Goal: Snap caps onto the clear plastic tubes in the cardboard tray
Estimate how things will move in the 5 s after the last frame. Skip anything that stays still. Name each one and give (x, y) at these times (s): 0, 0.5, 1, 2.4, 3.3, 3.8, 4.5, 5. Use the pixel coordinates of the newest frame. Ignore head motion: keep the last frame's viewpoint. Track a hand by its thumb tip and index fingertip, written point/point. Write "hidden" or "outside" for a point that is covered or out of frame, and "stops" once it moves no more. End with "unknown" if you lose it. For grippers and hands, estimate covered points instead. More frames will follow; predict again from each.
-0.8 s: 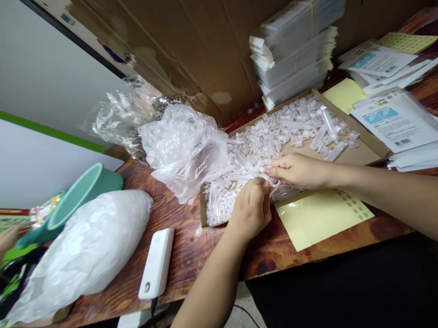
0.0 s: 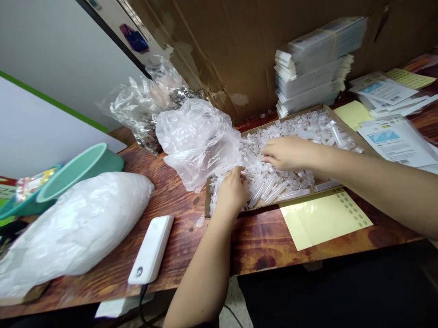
clear plastic tube: hidden hidden (301, 141) (257, 153) (273, 172) (272, 175) (256, 173) (260, 182)
left hand: (244, 181)/(245, 170) (242, 183)/(245, 182) (256, 170)/(254, 168) (243, 161)/(242, 156) (264, 175)/(262, 170) (259, 171)/(262, 165) (258, 163)/(265, 166) (268, 173)/(254, 179)
right hand: (263, 156)/(267, 159) (246, 152)/(251, 150) (298, 139)/(305, 134) (264, 157)/(262, 154) (281, 173)/(280, 177) (275, 167)/(285, 180) (303, 151)/(295, 154) (304, 152)/(302, 153)

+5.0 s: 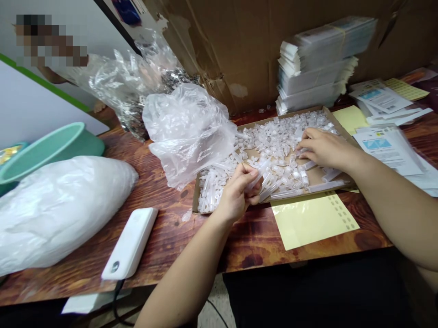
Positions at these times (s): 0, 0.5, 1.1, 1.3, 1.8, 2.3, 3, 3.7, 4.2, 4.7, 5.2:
clear plastic tube: (255, 180) (268, 178) (275, 183) (276, 181) (278, 176) hidden hidden hidden hidden hidden hidden
clear plastic tube: hidden hidden hidden hidden hidden hidden hidden (254, 147) (265, 165) (251, 174) (246, 154)
left hand: (264, 171)/(248, 177) (271, 175)/(258, 180) (276, 179)/(262, 183) (275, 179)/(263, 183) (275, 183)/(263, 185) (230, 174)/(232, 172) (235, 182)/(239, 179) (236, 175)/(240, 171) (247, 162)/(244, 156) (241, 157)/(243, 159) (247, 160)/(255, 159)
right hand: (301, 153)/(298, 154) (280, 173)/(276, 171) (276, 180)/(285, 185) (277, 177)/(286, 183) (276, 179)/(281, 181) (317, 118)/(332, 135) (263, 164)/(258, 169) (248, 159)/(246, 152) (266, 171)/(264, 167) (257, 185)/(257, 194) (252, 179)/(249, 175)

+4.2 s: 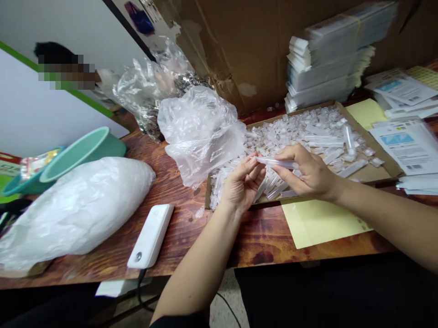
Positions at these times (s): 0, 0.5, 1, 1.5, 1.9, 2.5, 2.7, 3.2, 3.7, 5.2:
clear plastic tube: (275, 162) (262, 171) (256, 152) (277, 182) (277, 172) (272, 169) (276, 172) (278, 174) hidden hidden
left hand: (256, 160)/(254, 154) (251, 155)/(253, 157) (257, 158)/(264, 156) (288, 182)/(282, 180) (280, 174)/(272, 173) (278, 174)/(268, 173) (280, 174)/(268, 175) (281, 183)/(276, 188) (242, 177)/(248, 174) (281, 175)/(273, 175)
right hand: (276, 169)/(275, 164) (267, 182)/(268, 191) (262, 176)/(259, 173) (307, 152)/(301, 153) (295, 158)/(297, 156) (280, 159)/(290, 167) (278, 161)/(290, 167) (274, 167)/(291, 176) (326, 118)/(359, 120) (289, 174)/(292, 169)

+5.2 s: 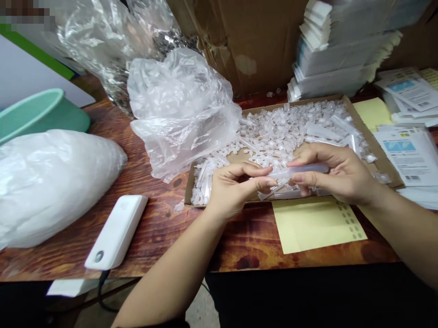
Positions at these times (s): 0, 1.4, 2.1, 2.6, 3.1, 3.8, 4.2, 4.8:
clear plastic tube: (301, 170) (284, 175) (279, 183) (284, 182) hidden hidden hidden hidden
left hand: (281, 180)/(270, 177) (281, 180)/(271, 183) (282, 190)/(275, 183) (278, 190)/(277, 200) (241, 167)/(250, 164) (246, 168)/(256, 159) (270, 168)/(270, 154) (276, 175)/(276, 162)
right hand: (291, 180)/(295, 174) (304, 162)/(310, 153) (286, 172)/(297, 184) (278, 177)/(296, 190) unknown

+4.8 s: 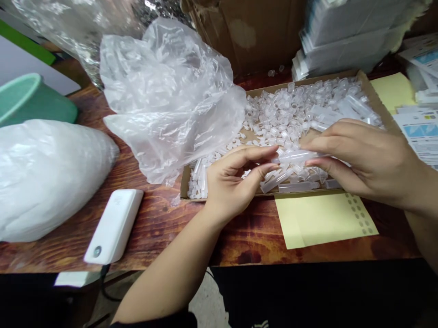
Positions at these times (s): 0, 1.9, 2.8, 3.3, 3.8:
clear plastic tube: (297, 158) hidden (288, 183) (295, 178) (366, 120)
right hand: (312, 160)/(296, 161) (319, 139)/(323, 135) (300, 180)/(305, 184) (297, 175)/(305, 188) (358, 105)/(372, 124)

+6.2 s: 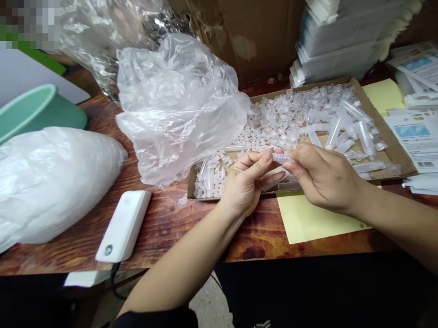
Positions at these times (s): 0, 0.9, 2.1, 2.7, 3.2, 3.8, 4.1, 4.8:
clear plastic tube: (283, 159) (273, 170) (279, 167) (281, 168) (293, 174) (346, 117) hidden hidden
left hand: (275, 150)/(266, 160) (282, 173)/(272, 166) unknown
right hand: (288, 164)/(287, 170) (295, 146)/(293, 148) (302, 162)/(292, 166) (295, 172)/(297, 167) (294, 160)/(305, 178) (336, 112)/(347, 115) (273, 162)/(271, 170) (274, 168)/(275, 167)

